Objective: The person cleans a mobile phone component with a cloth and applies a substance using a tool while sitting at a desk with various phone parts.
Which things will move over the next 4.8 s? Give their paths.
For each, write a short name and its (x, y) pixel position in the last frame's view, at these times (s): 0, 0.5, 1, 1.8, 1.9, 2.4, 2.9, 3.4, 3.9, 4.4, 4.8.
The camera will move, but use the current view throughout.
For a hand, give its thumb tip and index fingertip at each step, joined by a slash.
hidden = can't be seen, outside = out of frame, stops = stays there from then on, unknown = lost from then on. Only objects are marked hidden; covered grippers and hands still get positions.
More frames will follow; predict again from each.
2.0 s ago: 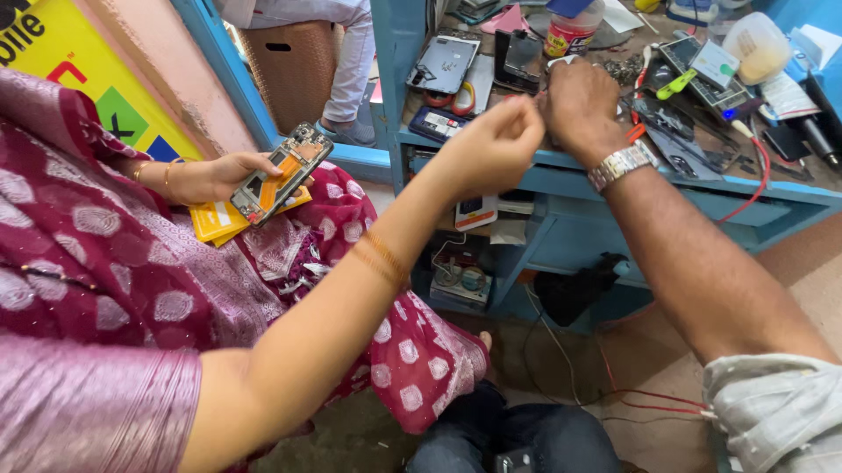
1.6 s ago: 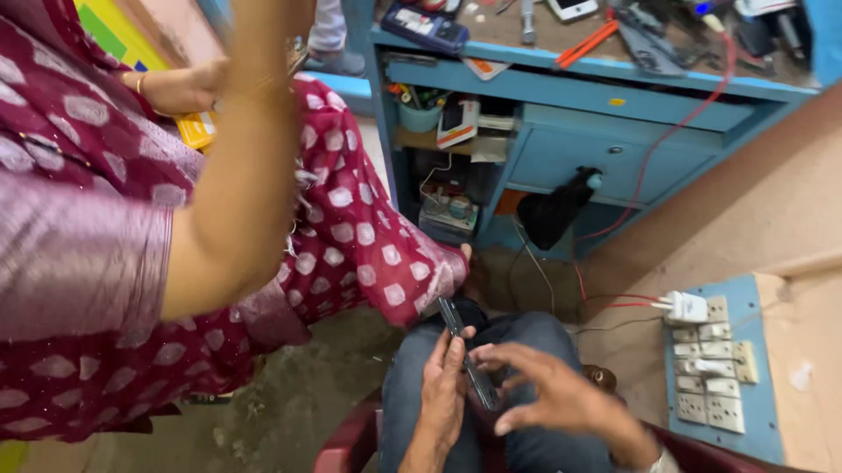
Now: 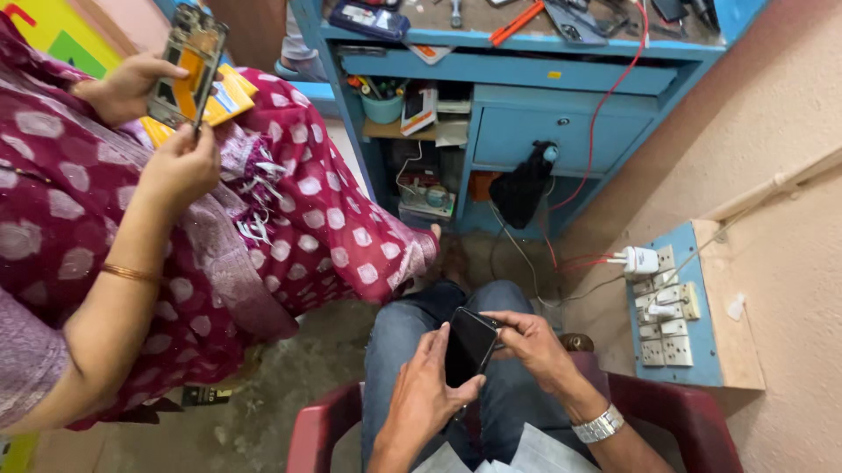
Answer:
phone body with battery and silver-black midframe: (468, 348) (438, 378) (428, 349) (440, 319) (440, 316) (435, 320) (424, 326) (425, 326) (418, 319) (413, 302) (430, 318)
black phone back frame with grey panel: (472, 349) (469, 370) (485, 361) (533, 304) (539, 292) (526, 45) outside outside outside hidden hidden
left hand: (480, 381)/(442, 324) (446, 353)/(446, 331) (401, 330)/(444, 318) (409, 305)/(454, 283) (409, 300)/(455, 278) (403, 302)/(446, 282) (287, 236)/(331, 239) (267, 233)/(298, 224) (390, 313)/(427, 286) (380, 287)/(422, 257) (398, 300)/(442, 277)
right hand: (499, 334)/(481, 318) (503, 329)/(487, 313) (515, 315)/(499, 297) (576, 260)/(559, 243) (585, 248)/(568, 230) (596, 26)/(588, 9) outside outside (516, 9)/(512, 2) (465, 354)/(462, 343) (473, 368)/(469, 360)

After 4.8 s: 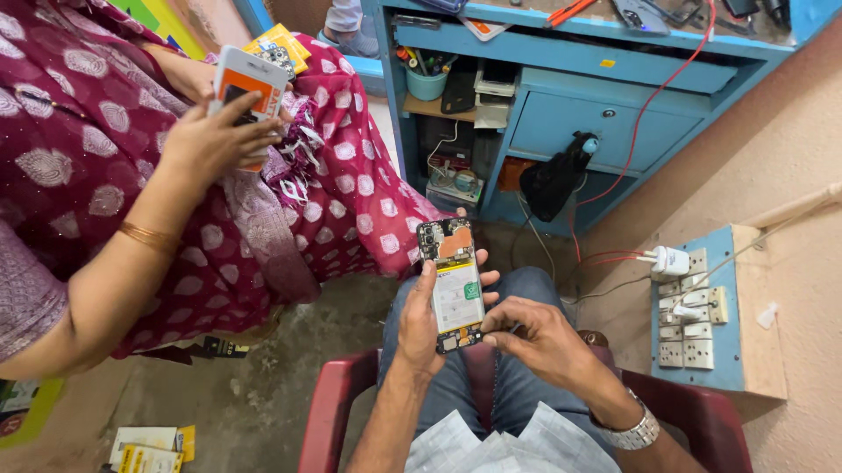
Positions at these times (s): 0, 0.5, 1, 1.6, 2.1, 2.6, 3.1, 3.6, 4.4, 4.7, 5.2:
phone body with battery and silver-black midframe: (451, 285) (459, 297) (449, 290) (479, 311) (487, 328) (485, 330) (486, 330) (488, 311) (482, 311) (455, 311) (440, 316)
phone display panel with gold backing: hidden hidden hidden (476, 311) (482, 328) (482, 330) (484, 331) (486, 311) (464, 315) (431, 324) (433, 317)
left hand: (423, 262)/(468, 244) (432, 273)/(475, 259) (408, 269)/(461, 248) (483, 294)/(456, 245) (505, 307)/(479, 265) (490, 309)/(468, 264) (486, 306)/(465, 272) (486, 327)/(459, 263) (446, 324)/(460, 270) (442, 305)/(447, 267) (420, 308)/(428, 270)
right hand: (489, 339)/(485, 331) (490, 351)/(493, 340) (492, 337)/(487, 325) (482, 368)/(471, 316) (519, 391)/(474, 352) (520, 397)/(471, 351) (522, 395)/(473, 352) (508, 379)/(488, 328) (499, 370)/(487, 318) (483, 368)/(505, 292) (477, 371)/(524, 292)

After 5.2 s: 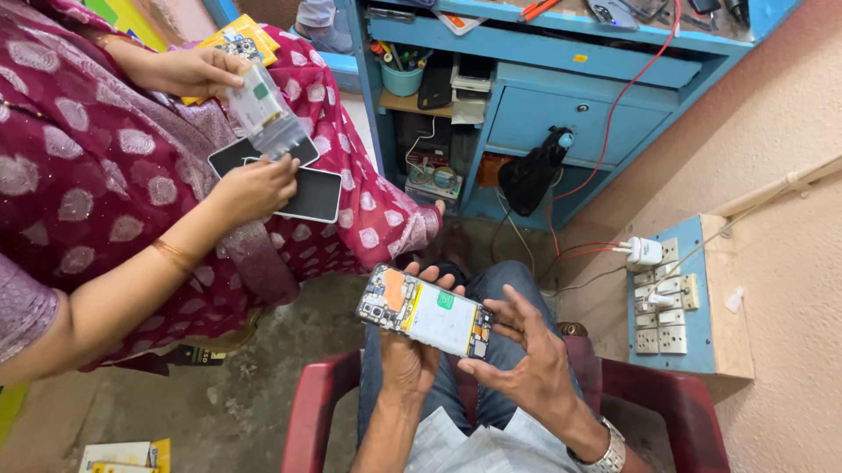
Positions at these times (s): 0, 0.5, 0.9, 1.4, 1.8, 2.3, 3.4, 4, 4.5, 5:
phone body with battery and silver-black midframe: (425, 313) (455, 320) (470, 317) (482, 321) (491, 301) (494, 300) (493, 319) (500, 311) (511, 302) (504, 300)
phone display panel with gold backing: (419, 314) (421, 307) (438, 319) (445, 320) (456, 299) (464, 299) (437, 312) (422, 320) (425, 297) (480, 276)
left hand: (405, 306)/(413, 267) (441, 297)/(445, 279) (451, 301)/(454, 305) (455, 306)/(455, 298) (469, 346)/(463, 329) (463, 340)/(459, 321) (440, 329)/(452, 322) (419, 315)/(429, 303) (407, 291)/(431, 288) (434, 270)/(430, 239)
right hand: (464, 367)/(508, 286) (461, 372)/(476, 292) (480, 373)/(469, 308) (496, 364)/(470, 310) (496, 352)/(475, 299) (490, 353)/(475, 309) (515, 357)/(478, 326) (511, 317)/(488, 310) (520, 300)/(497, 305) (518, 297)/(495, 304)

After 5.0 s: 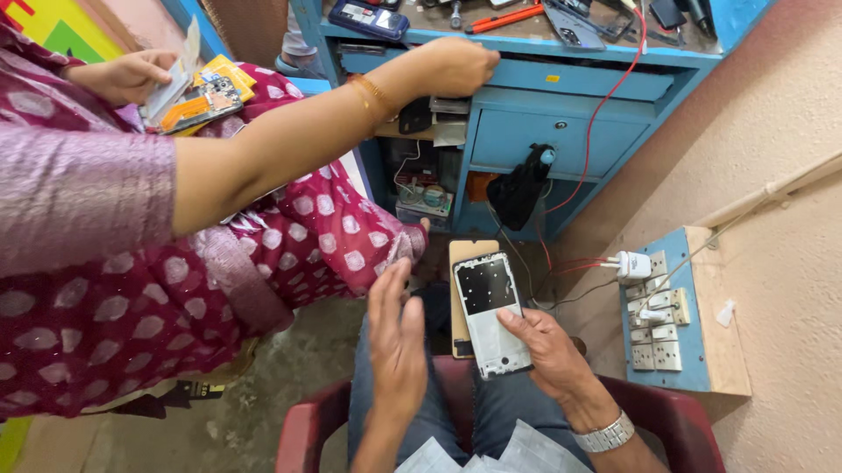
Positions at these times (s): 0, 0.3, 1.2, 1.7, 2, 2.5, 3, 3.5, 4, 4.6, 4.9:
phone body with battery and silver-black midframe: (492, 315) (512, 297) (520, 293) (485, 283) (465, 295) (388, 324) (384, 314) hidden hidden hidden hidden
phone display panel with gold backing: (467, 292) (487, 274) (494, 268) (492, 236) (475, 245) (525, 216) (579, 122) outside outside outside outside
left hand: (415, 293)/(410, 261) (482, 132)/(476, 125) (199, 49)/(172, 34) (511, 337)/(446, 268) (482, 322)/(423, 274) (394, 356)/(374, 314) (248, 215)/(263, 185) (112, 116)/(109, 109) (216, 104)/(213, 90) (413, 53)/(428, 47) (447, 64)/(465, 47)
right hand: (505, 312)/(484, 320) (526, 295)/(504, 302) (537, 291)/(512, 300) (505, 288)/(484, 281) (489, 298)/(477, 281) (538, 250)/(528, 226) (604, 142)/(628, 101) outside outside outside outside

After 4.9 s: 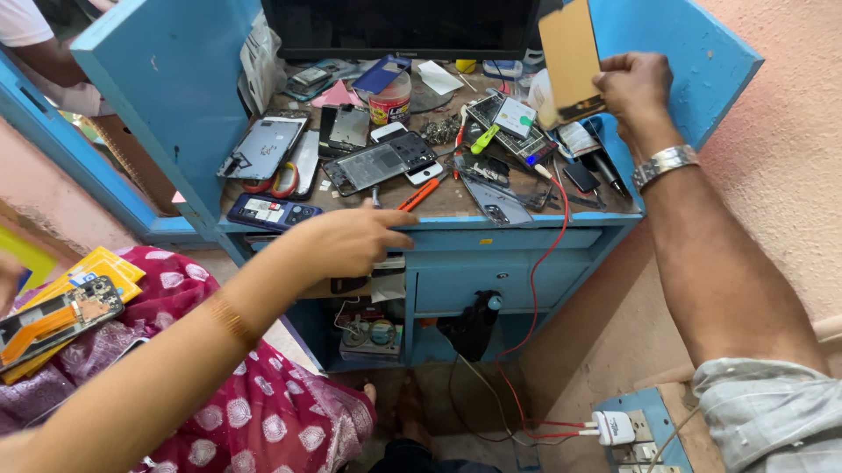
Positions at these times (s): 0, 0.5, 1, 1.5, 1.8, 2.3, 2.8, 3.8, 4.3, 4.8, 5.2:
phone display panel with gold backing: (571, 60) (578, 93) (564, 119) stops
red and white toothbrush: (460, 133) (460, 133) (460, 133) (460, 133) (460, 133) (460, 133) (460, 133) (470, 141) (475, 27) outside outside
left hand: (370, 249)/(386, 231) (9, 404)/(17, 379) (126, 389)/(145, 361) outside outside (83, 375)/(104, 349) (34, 348)/(60, 328) (65, 412)/(106, 410) (86, 392)/(118, 376) (171, 448)/(218, 413) outside
right hand: (598, 75)/(598, 66) (601, 92)/(600, 85) (604, 91)/(604, 85) outside outside (527, 289)/(515, 289) (442, 200)/(445, 195) (459, 110)/(475, 91) (475, 22)/(489, 22) (457, 457)/(447, 428) outside

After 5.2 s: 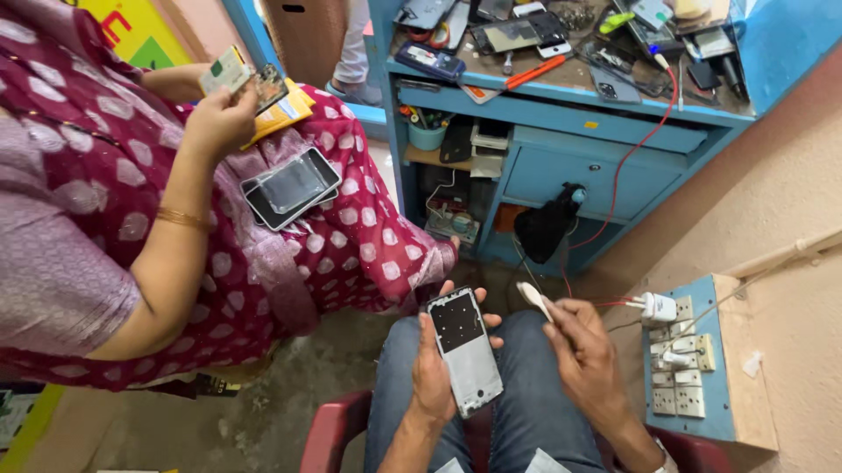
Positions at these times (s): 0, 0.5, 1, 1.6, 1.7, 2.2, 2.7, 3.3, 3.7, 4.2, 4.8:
phone body with battery and silver-black midframe: (464, 349) (449, 343) (401, 312) (423, 314) (424, 321) (404, 303) (409, 299) (413, 301) (417, 299) (390, 309) hidden
red and white toothbrush: (546, 313) (463, 313) (495, 384) (439, 348) (459, 292) (506, 363) (487, 345) (454, 374) (466, 308) (554, 321) (689, 56)
left hand: (415, 308)/(447, 275) (411, 319)/(433, 280) (345, 296)/(370, 246) (366, 304)/(408, 259) (367, 305)/(405, 258) (350, 287)/(375, 240) (344, 284)/(372, 235) (347, 284)/(378, 231) (346, 282)/(382, 231) (302, 257)/(329, 220) (194, 80)/(198, 97)
right hand: (547, 333)/(542, 304) (467, 326)/(455, 293) (503, 386)/(483, 357) (463, 322)/(456, 319) (460, 309)/(454, 301) (500, 368)/(500, 360) (489, 363)/(485, 357) (470, 383)/(465, 377) (477, 321)/(472, 314) (549, 342)/(554, 320) (698, 67)/(699, 61)

